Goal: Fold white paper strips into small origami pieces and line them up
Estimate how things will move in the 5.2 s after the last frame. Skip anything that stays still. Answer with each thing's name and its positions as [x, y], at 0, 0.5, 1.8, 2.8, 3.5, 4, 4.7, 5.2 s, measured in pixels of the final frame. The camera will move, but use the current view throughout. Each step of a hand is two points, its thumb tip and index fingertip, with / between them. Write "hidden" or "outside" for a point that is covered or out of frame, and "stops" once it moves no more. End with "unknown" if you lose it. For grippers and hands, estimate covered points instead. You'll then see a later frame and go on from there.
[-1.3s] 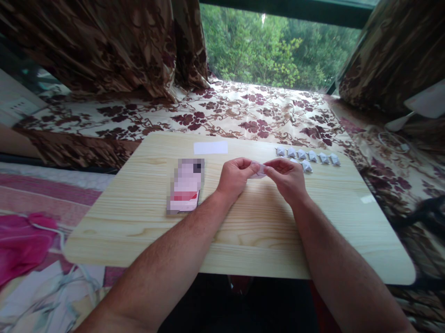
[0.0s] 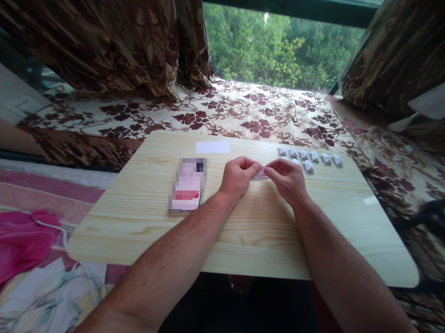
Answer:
left hand: [264, 165]/[259, 168] [264, 167]/[257, 175] [262, 164]/[260, 167] [268, 175]/[265, 165] [267, 174]/[264, 171] [268, 173]/[263, 172] [263, 166]/[259, 170] [258, 162]/[255, 167]

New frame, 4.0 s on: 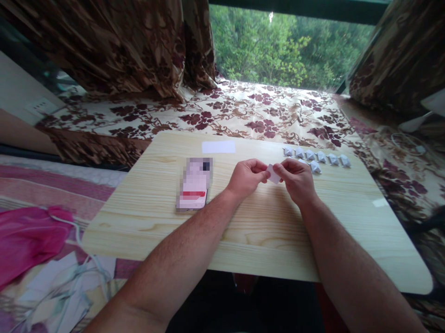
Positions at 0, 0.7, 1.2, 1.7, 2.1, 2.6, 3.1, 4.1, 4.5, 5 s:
small folded white paper: [273, 173] [267, 174] [264, 170] [262, 168] [264, 168] [262, 168] [267, 168] [265, 165] stops
left hand: [275, 173]/[269, 171] [269, 165]/[265, 170] [264, 161]/[261, 166] [263, 157]/[260, 161] [264, 159]/[260, 159] [262, 159]/[260, 158] [267, 162]/[264, 159] [270, 169]/[264, 160] stops
right hand: [274, 165]/[278, 174] [272, 164]/[275, 175] [272, 166]/[271, 169] [270, 169]/[271, 165] [272, 166]/[275, 165] [273, 166]/[273, 165] [269, 168]/[279, 164] [269, 171]/[275, 167] [270, 172]/[272, 168] [269, 173]/[271, 168]

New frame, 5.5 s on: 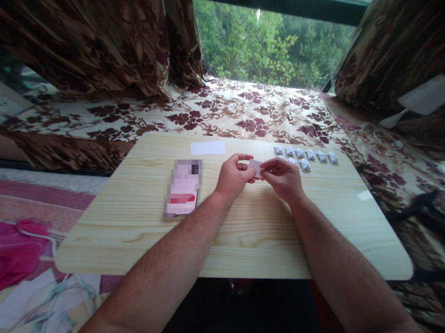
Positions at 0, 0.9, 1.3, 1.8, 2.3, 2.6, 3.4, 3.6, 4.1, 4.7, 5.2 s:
left hand: [259, 170]/[254, 159] [257, 171]/[250, 159] [257, 172]/[248, 160] [257, 171]/[248, 159] [255, 163]/[247, 154] [258, 167]/[251, 157] [261, 168]/[257, 171] stops

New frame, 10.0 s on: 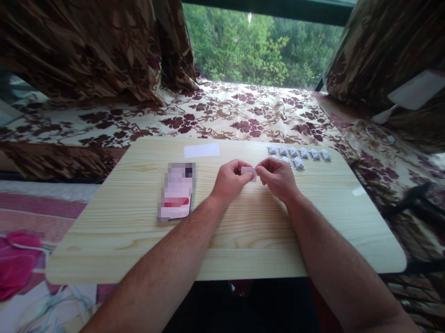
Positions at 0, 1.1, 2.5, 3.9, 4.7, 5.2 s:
left hand: [254, 174]/[252, 170] [245, 164]/[242, 162] [252, 167]/[248, 166] [254, 170]/[251, 170] stops
right hand: [256, 168]/[258, 172] [250, 177]/[251, 166] [252, 173]/[253, 172] [253, 170]/[257, 169] stops

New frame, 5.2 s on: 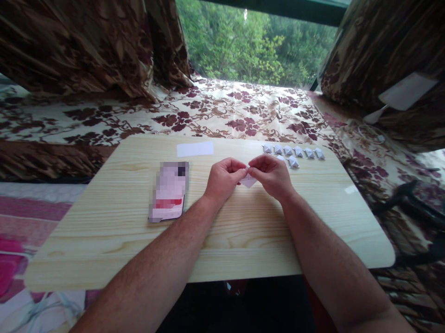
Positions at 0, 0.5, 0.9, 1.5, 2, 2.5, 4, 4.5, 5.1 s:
left hand: [250, 170]/[246, 169] [247, 168]/[245, 171] [247, 168]/[245, 172] [245, 165]/[243, 169] stops
right hand: [247, 170]/[251, 167] [246, 171]/[250, 168] [245, 171]/[249, 169] [244, 170]/[249, 175] stops

